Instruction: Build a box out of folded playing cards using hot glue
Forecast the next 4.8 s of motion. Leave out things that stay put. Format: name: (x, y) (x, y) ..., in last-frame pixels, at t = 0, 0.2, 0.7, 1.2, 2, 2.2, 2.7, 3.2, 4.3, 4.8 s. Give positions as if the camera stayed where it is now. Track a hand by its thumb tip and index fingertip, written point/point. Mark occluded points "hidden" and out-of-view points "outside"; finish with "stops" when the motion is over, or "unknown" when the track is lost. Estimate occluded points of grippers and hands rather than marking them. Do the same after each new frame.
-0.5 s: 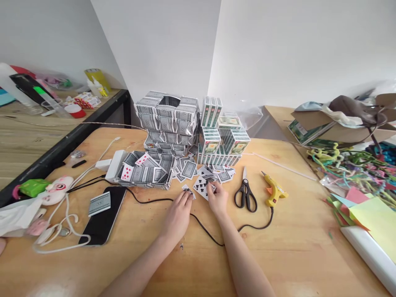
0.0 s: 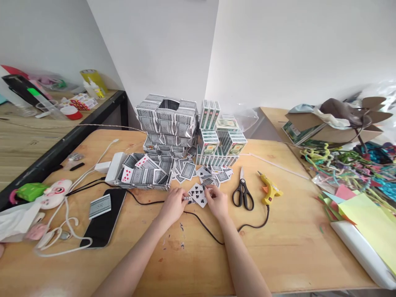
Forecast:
yellow hot glue gun: (270, 189) (270, 189) (270, 189) (270, 189) (256, 186) (253, 185) (213, 186) (211, 185) (221, 194) (226, 195)
nine of clubs playing card: (198, 195) (197, 192) (183, 192) (185, 175) (178, 174) stops
face playing card: hidden hidden hidden (203, 172) (189, 188) (186, 187) (189, 186) (190, 190) (179, 195) (176, 196)
left hand: (187, 201)/(187, 199) (187, 199)/(187, 196) (184, 191)/(184, 180) (190, 177)/(194, 165) (184, 187)/(185, 184) (182, 187)/(184, 184) (181, 185)/(183, 183) (183, 186)/(183, 190) (171, 192)/(173, 194) (168, 193)/(170, 197)
right hand: (206, 190)/(205, 190) (207, 191)/(207, 184) (210, 185)/(211, 183) (214, 172)/(210, 173) unknown

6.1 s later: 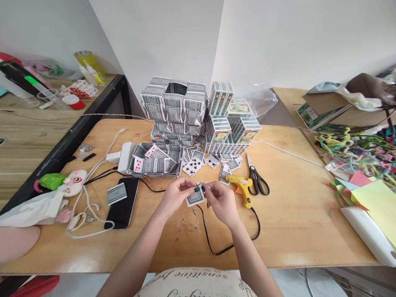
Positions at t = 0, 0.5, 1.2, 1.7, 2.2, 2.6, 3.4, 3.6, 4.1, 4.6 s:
yellow hot glue gun: (241, 185) (241, 185) (241, 185) (241, 185) (241, 185) (242, 184) (242, 183) (232, 180) (221, 182) (229, 180)
face playing card: (196, 196) (198, 197) (203, 197) (208, 194) (212, 162) hidden hidden hidden hidden hidden
black clubs playing card: hidden hidden hidden hidden hidden (208, 169) (189, 182) (193, 184) stops
left hand: (197, 188)/(195, 186) (194, 194)/(191, 190) (200, 194)/(201, 197) (203, 196)/(203, 194) (203, 202)/(207, 202) (193, 188)/(195, 179) (185, 183)/(185, 187) (186, 183)/(185, 189) (188, 184)/(186, 192) (185, 182)/(182, 191)
right hand: (205, 189)/(203, 191) (207, 194)/(203, 195) (211, 193)/(206, 195) (218, 185)/(214, 186) (222, 161)/(221, 162) (218, 164)/(215, 166) (238, 186)/(245, 188) (227, 186)/(233, 189) (221, 192)/(227, 195) (231, 190)/(234, 193)

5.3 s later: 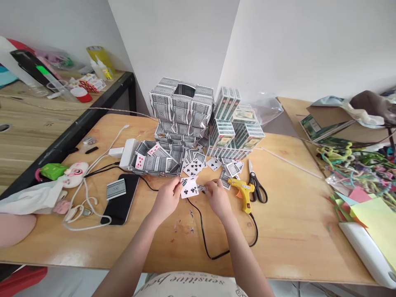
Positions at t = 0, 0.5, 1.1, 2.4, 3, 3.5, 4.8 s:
yellow hot glue gun: (243, 191) (243, 191) (243, 191) (243, 191) (243, 191) (243, 191) (255, 186)
black clubs playing card: (189, 187) (189, 189) (194, 197) (198, 208) (199, 208) (199, 211) (190, 181)
left hand: (182, 184)/(183, 187) (183, 186)/(186, 185) (189, 192)/(192, 192) (200, 202)/(195, 207) (199, 205)/(196, 209) (200, 207)/(199, 209) (189, 195)/(191, 202)
right hand: (208, 192)/(205, 187) (204, 191)/(204, 195) (206, 193)/(209, 196) (206, 199)/(204, 205) (207, 201)/(203, 206) (208, 201)/(205, 207) (254, 197)/(258, 194)

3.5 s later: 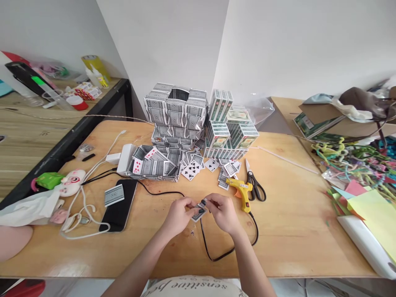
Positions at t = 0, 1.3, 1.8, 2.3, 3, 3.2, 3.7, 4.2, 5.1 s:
yellow hot glue gun: (242, 190) (253, 185) (274, 187) stops
black clubs playing card: (199, 213) (189, 184) stops
long tray made of playing cards: (154, 164) (154, 164) (154, 164) (157, 164) (160, 168) (160, 169) (158, 168) (158, 168) (162, 167)
small card box section with red-pip flap: (147, 167) (147, 167) (147, 167) (151, 168) (155, 168) (154, 167) (153, 140) (206, 198) (209, 200)
bunch of folded playing cards: hidden hidden hidden hidden hidden hidden hidden (158, 164) (172, 164)
left hand: (200, 208)/(198, 211) (187, 198)/(190, 204) (179, 194)/(180, 198) (170, 169)/(158, 149) (154, 180)/(160, 158) (152, 171)/(161, 154) (148, 145)/(144, 138) (201, 193)/(201, 180) unknown
right hand: (207, 202)/(204, 208) (253, 196)/(256, 193) (271, 194)/(277, 195) (264, 196)/(263, 201) (212, 202)/(218, 214) (212, 202)/(217, 214) (213, 201)/(214, 210) (211, 197)/(214, 189) (218, 198)/(218, 191)

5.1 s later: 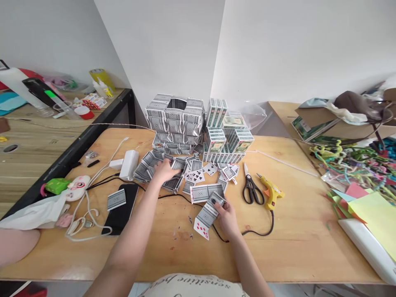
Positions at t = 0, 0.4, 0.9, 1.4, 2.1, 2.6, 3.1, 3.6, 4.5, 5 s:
long tray made of playing cards: (162, 172) (164, 172) (168, 172) (166, 173) (166, 177) (168, 181) (166, 179) (168, 181) (246, 188) (244, 196)
bunch of folded playing cards: (172, 169) (176, 169) (162, 163) (168, 170) (174, 170) (169, 170) (168, 149) (169, 145) (170, 173) (167, 167)
right hand: (216, 202)/(216, 195) (216, 203)/(217, 197) (216, 202)/(217, 195) (217, 202)/(218, 196) (216, 202)/(217, 198) (214, 199)/(220, 191) (173, 205)/(170, 194) (178, 206)/(177, 208) (267, 219)/(272, 220) (268, 219)/(271, 217)

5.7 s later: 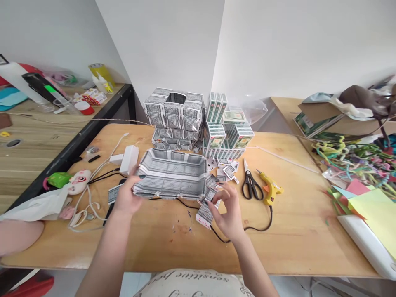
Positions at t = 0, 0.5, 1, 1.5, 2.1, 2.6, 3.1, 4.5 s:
long tray made of playing cards: (171, 176) (126, 159) (127, 160) (143, 160) (165, 169) stops
small white card strip with red mark: hidden hidden hidden (181, 183) (217, 179) (197, 184) (194, 185) hidden
black-pip playing card: hidden hidden hidden hidden hidden hidden (215, 164) (198, 185)
left hand: (143, 176)/(148, 161) (105, 175)/(87, 155) (107, 175)/(96, 159) (124, 170)/(116, 159) (154, 178)/(148, 167) (192, 183)/(193, 188) (196, 191)/(197, 185) (193, 184)/(193, 189)
right hand: (211, 204)/(215, 189) (176, 199)/(174, 201) (170, 180)/(167, 176) (188, 183)/(186, 185) (221, 182)/(218, 184) (215, 172)/(211, 171) (222, 165)/(216, 164) (262, 186)/(273, 192)

